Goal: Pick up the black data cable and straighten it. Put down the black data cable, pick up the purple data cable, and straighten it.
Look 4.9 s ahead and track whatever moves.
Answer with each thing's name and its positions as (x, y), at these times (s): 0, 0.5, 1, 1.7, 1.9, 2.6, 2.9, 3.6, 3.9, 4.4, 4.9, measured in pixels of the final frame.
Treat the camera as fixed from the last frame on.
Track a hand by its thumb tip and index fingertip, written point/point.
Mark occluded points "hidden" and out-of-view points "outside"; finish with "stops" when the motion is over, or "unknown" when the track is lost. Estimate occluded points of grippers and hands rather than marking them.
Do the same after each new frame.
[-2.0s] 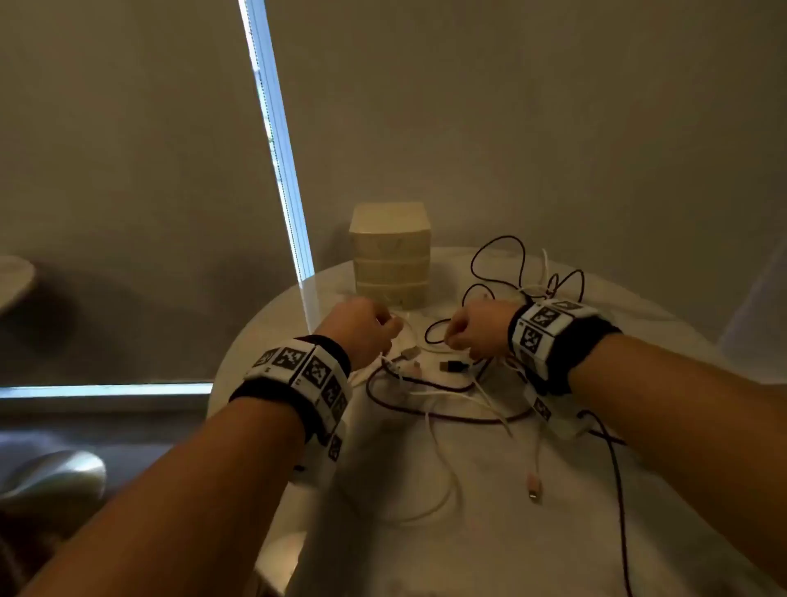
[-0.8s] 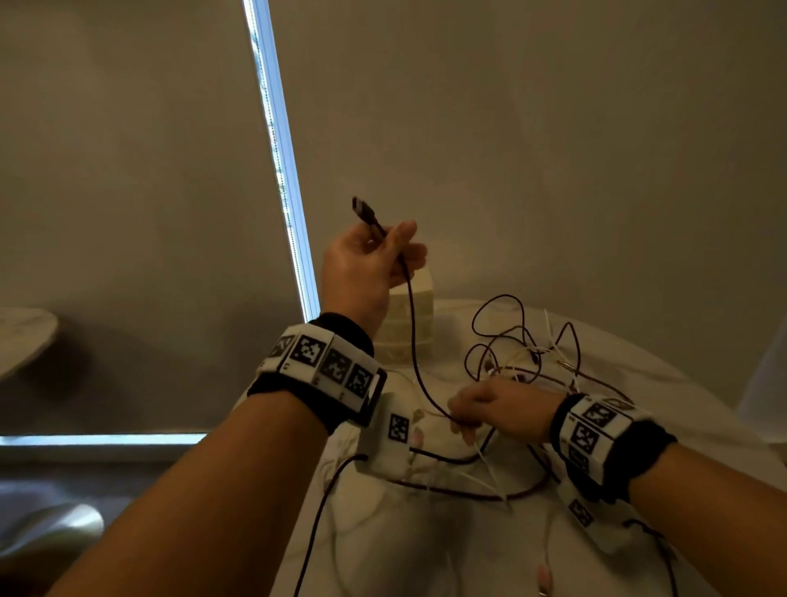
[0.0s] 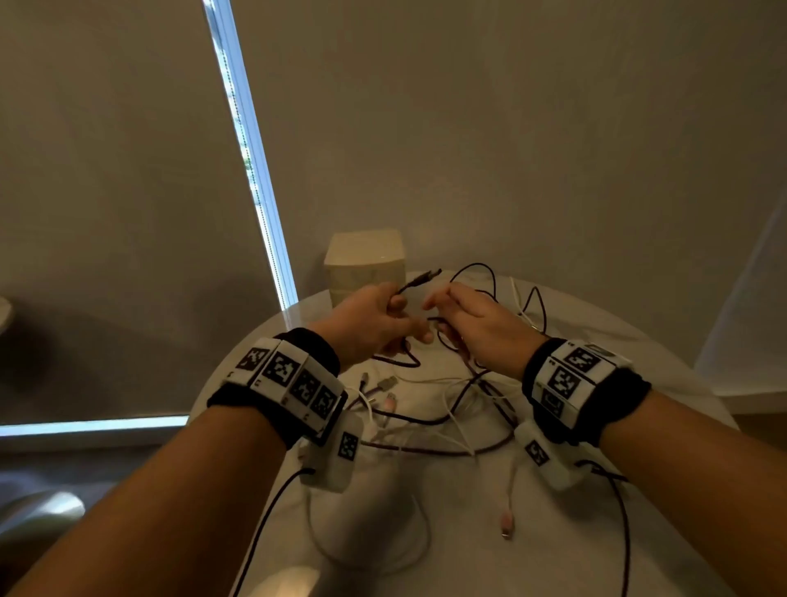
black data cable: (449, 342) (462, 289) (450, 215) (433, 287) (402, 340) (387, 388) (402, 435) outside (373, 579) (380, 543) (393, 554)
purple data cable: (473, 452) (473, 452) (473, 452) (473, 452) (473, 452) (473, 452) (473, 452) (473, 452) (439, 456) (439, 410) (441, 415)
left hand: (423, 325)/(416, 312) (326, 261)/(323, 264) (415, 285)/(410, 275) (406, 295)/(412, 294) (376, 274)/(371, 265) (291, 292)/(303, 304) (335, 293)/(345, 311) (323, 313)/(340, 331) (323, 325)/(335, 348) (313, 275)/(322, 276) (404, 236)/(424, 229)
right hand: (436, 294)/(426, 309) (478, 302)/(475, 316) (429, 218)/(407, 247) (434, 251)/(426, 276) (403, 328)/(396, 346) (474, 356)/(479, 374) (369, 303)/(380, 277) (386, 359)/(388, 368) (377, 393)/(377, 387) (394, 254)/(388, 253) (406, 218)/(408, 221)

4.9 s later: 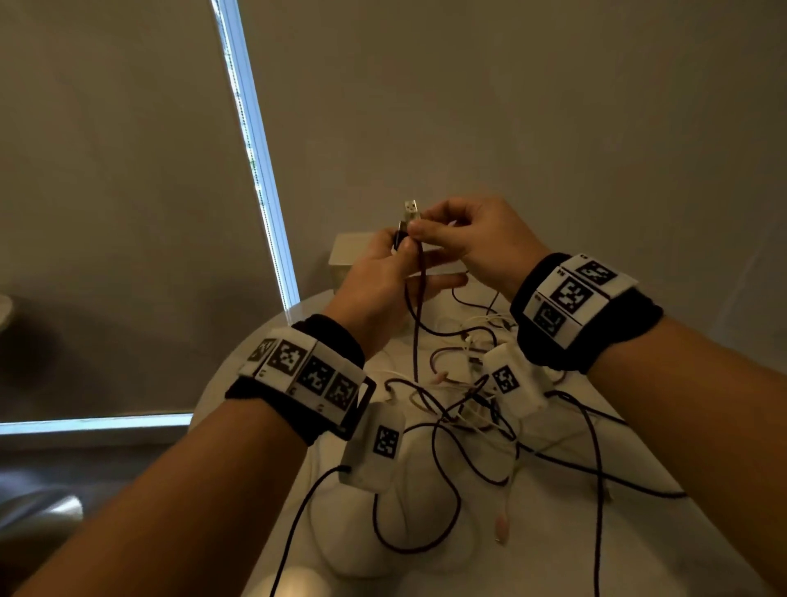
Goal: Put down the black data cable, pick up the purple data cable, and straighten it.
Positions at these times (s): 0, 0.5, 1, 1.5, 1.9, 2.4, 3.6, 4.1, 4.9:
black data cable: (400, 549) (385, 589) (376, 454) (371, 469) (359, 458) (387, 459) (364, 478) (387, 454) (363, 476)
purple data cable: (449, 412) (451, 402) (471, 363) (439, 371) (471, 280) (445, 264) (419, 339) (471, 263) (420, 334)
left hand: (412, 237)/(431, 231) (361, 207)/(372, 215) (434, 288)/(406, 283) (349, 210)/(340, 217) (332, 247)/(327, 258) (438, 285)/(435, 300) (311, 211)/(330, 240) (426, 276)/(430, 292) (355, 259)/(358, 272)
right hand: (415, 220)/(416, 223) (396, 362)/(398, 367) (419, 301)/(408, 292) (417, 349)/(421, 373) (462, 229)/(447, 252) (432, 245)/(426, 250) (445, 370)/(449, 377) (437, 240)/(424, 264) (490, 290)/(497, 274)

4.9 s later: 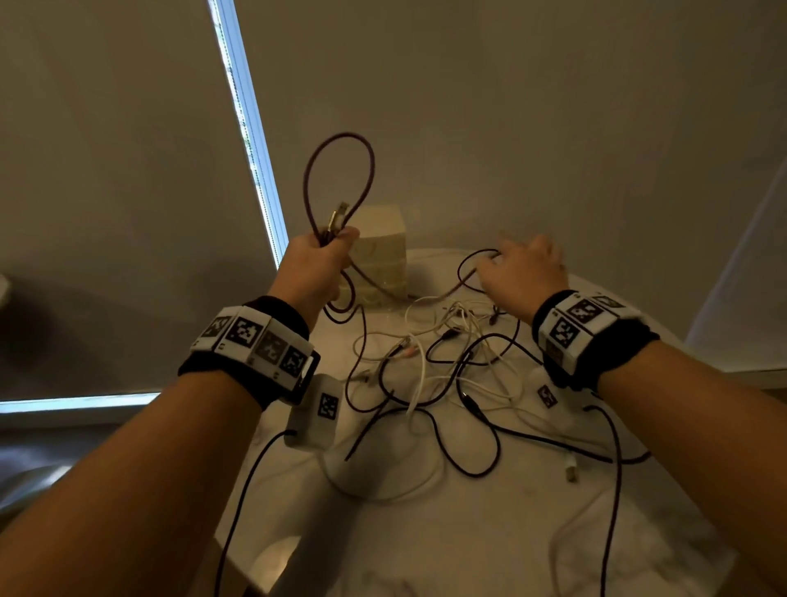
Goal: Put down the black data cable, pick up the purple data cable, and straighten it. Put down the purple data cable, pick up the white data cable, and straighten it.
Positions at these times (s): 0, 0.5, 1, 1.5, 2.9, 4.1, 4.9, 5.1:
black data cable: (363, 437) (366, 450) (363, 446) (372, 566) (354, 545) (362, 537) (362, 511) (354, 549)
purple data cable: (418, 299) (433, 330) (474, 320) (471, 391) (504, 442) (526, 454) (527, 468) (522, 464)
white data cable: (418, 486) (418, 486) (418, 486) (418, 486) (335, 364) (401, 348) (418, 406) (394, 432)
left hand: (353, 228)/(356, 241) (427, 272)/(435, 289) (325, 224)/(329, 237) (282, 197)/(292, 216) (301, 241)/(318, 258) (351, 187)/(369, 207) (337, 199)/(345, 225) (339, 210)/(343, 230)
right hand: (487, 259)/(494, 244) (438, 203)/(429, 198) (434, 281)/(445, 256) (389, 344)/(405, 365) (393, 258)/(394, 258) (383, 306)/(391, 332) (340, 334)/(342, 280) (342, 323)/(347, 343)

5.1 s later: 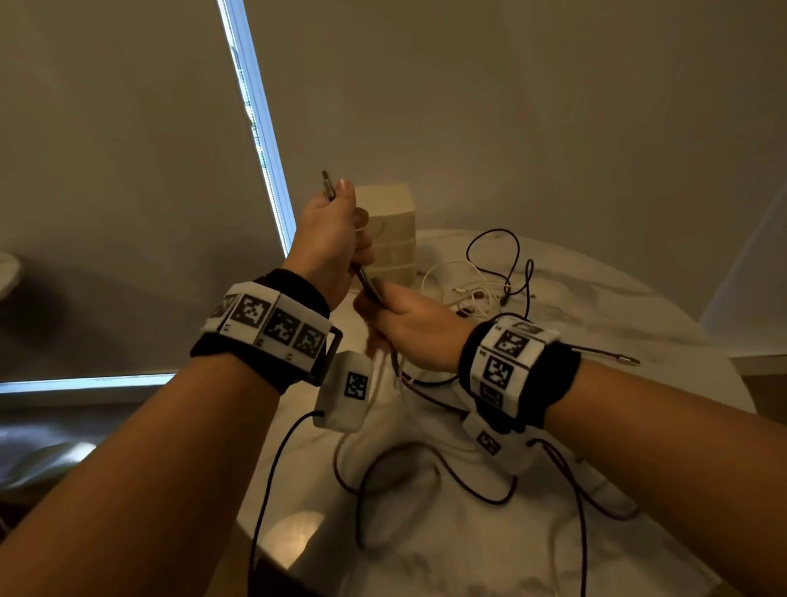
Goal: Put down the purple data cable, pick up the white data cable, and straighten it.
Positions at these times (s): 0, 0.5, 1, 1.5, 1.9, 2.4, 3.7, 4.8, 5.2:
black data cable: (366, 523) (432, 500) (401, 483) (398, 477) (401, 468) (388, 509) (344, 476) (341, 476) (335, 456)
purple data cable: (535, 443) (541, 447) (507, 419) (517, 431) (522, 434) (524, 440) (530, 471) (536, 476) (533, 484)
white data cable: (412, 406) (426, 433) (441, 405) (453, 421) (451, 414) (453, 416) (459, 415) (455, 425) (471, 421)
black data cable: (505, 405) (505, 405) (450, 378) (478, 393) (477, 385) (493, 398) (490, 353) (480, 370) (486, 353)
left hand: (348, 184)/(353, 204) (361, 208)/(362, 238) (357, 204)/(366, 238) (358, 212)/(358, 235) (365, 198)/(388, 213) (333, 174)/(355, 198) (429, 231)/(418, 252) (353, 221)/(358, 240) (336, 235)/(342, 247)
right hand: (352, 300)/(358, 321) (380, 281)/(381, 326) (425, 340)/(442, 336) (435, 247)/(436, 270) (425, 247)/(417, 245) (445, 298)/(449, 296) (421, 217)/(425, 228) (412, 216)/(400, 196) (474, 238)/(468, 265)

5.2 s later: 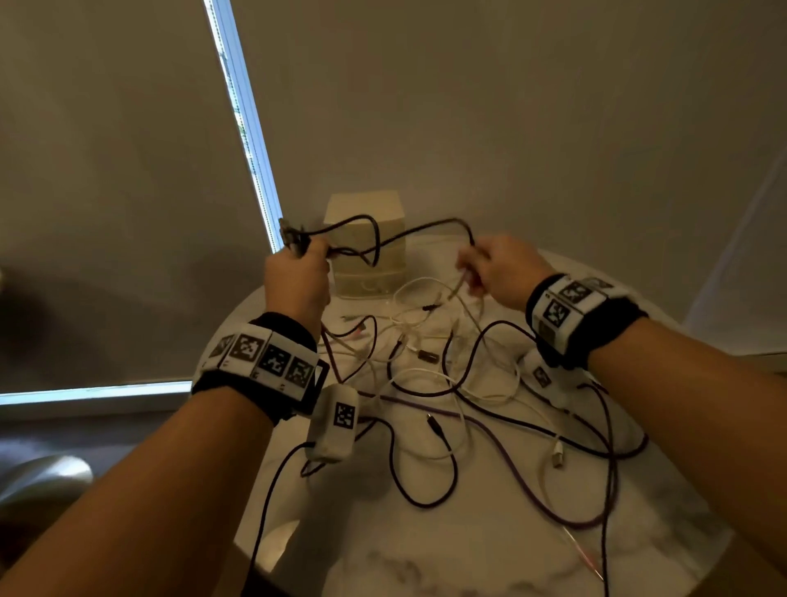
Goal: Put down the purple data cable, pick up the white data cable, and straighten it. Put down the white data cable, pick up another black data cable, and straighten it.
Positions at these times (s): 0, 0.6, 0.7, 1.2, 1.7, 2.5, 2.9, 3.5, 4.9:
black data cable: (326, 463) (334, 463) (336, 461) (330, 455) (349, 467) (539, 541) (520, 504) (525, 497) (509, 483)
purple data cable: (523, 486) (529, 498) (530, 498) (525, 495) (531, 499) (534, 359) (547, 410) (519, 412) (513, 411)
white data cable: (461, 425) (472, 428) (473, 426) (462, 429) (464, 426) (465, 322) (463, 373) (449, 373) (446, 366)
black data cable: (473, 357) (474, 358) (475, 357) (472, 365) (446, 387) (462, 397) (502, 413) (487, 410) (475, 403)
left hand: (326, 242)/(331, 254) (347, 275)/(349, 292) (353, 280)/(358, 297) (343, 233)/(340, 252) (368, 177)/(375, 215) (349, 199)/(351, 242) (381, 234)/(373, 269) (378, 247)/(368, 283) (345, 257)/(351, 287)
right hand: (462, 244)/(456, 271) (479, 233)/(475, 263) (490, 196)/(479, 214) (501, 296)/(510, 295) (356, 247)/(355, 231) (434, 299)/(454, 344) (437, 294)/(431, 302) (421, 353)/(425, 350) (416, 279)/(425, 266)

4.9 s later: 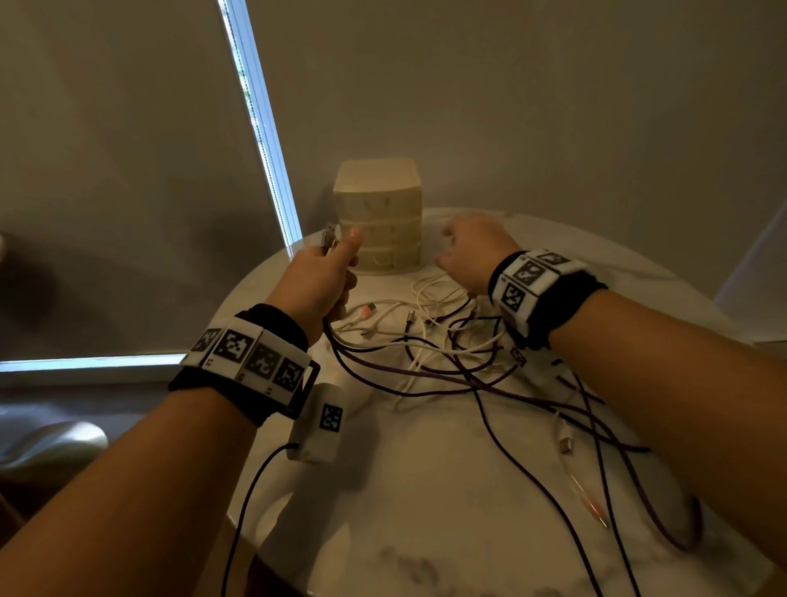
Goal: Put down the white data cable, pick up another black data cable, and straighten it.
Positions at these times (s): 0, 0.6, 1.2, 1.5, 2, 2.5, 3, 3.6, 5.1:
black data cable: (535, 480) (498, 473) (504, 481) (506, 484) (510, 496) (491, 508) (471, 506) (467, 501) (478, 506)
purple data cable: (541, 402) (492, 402) (540, 400) (557, 393) (569, 411) (572, 442) (558, 454) (565, 460) (600, 496)
white data cable: (467, 351) (412, 349) (450, 351) (459, 348) (487, 351) (488, 399) (486, 399) (476, 414) (503, 440)
black data cable: (498, 391) (453, 391) (498, 396) (514, 397) (543, 405) (586, 430) (586, 433) (583, 430) (594, 430)
pale pink data cable: (547, 412) (418, 334) (431, 319) (453, 295) (449, 283) (468, 202) (491, 234) (491, 192) (414, 101)
left hand: (358, 228)/(364, 262) (329, 247)/(340, 280) (372, 238)/(373, 250) (387, 226)/(392, 231) (333, 191)/(356, 213) (381, 206)/(375, 216) (311, 187)/(313, 205) (331, 159)/(347, 173) (426, 180)/(438, 203)
right hand: (435, 254)/(444, 240) (373, 328)/(372, 322) (390, 250)/(392, 227) (400, 230)/(397, 219) (418, 269)/(426, 284) (447, 192)/(450, 203) (519, 241)/(515, 247) (455, 236)/(478, 246) (466, 250)/(449, 213)

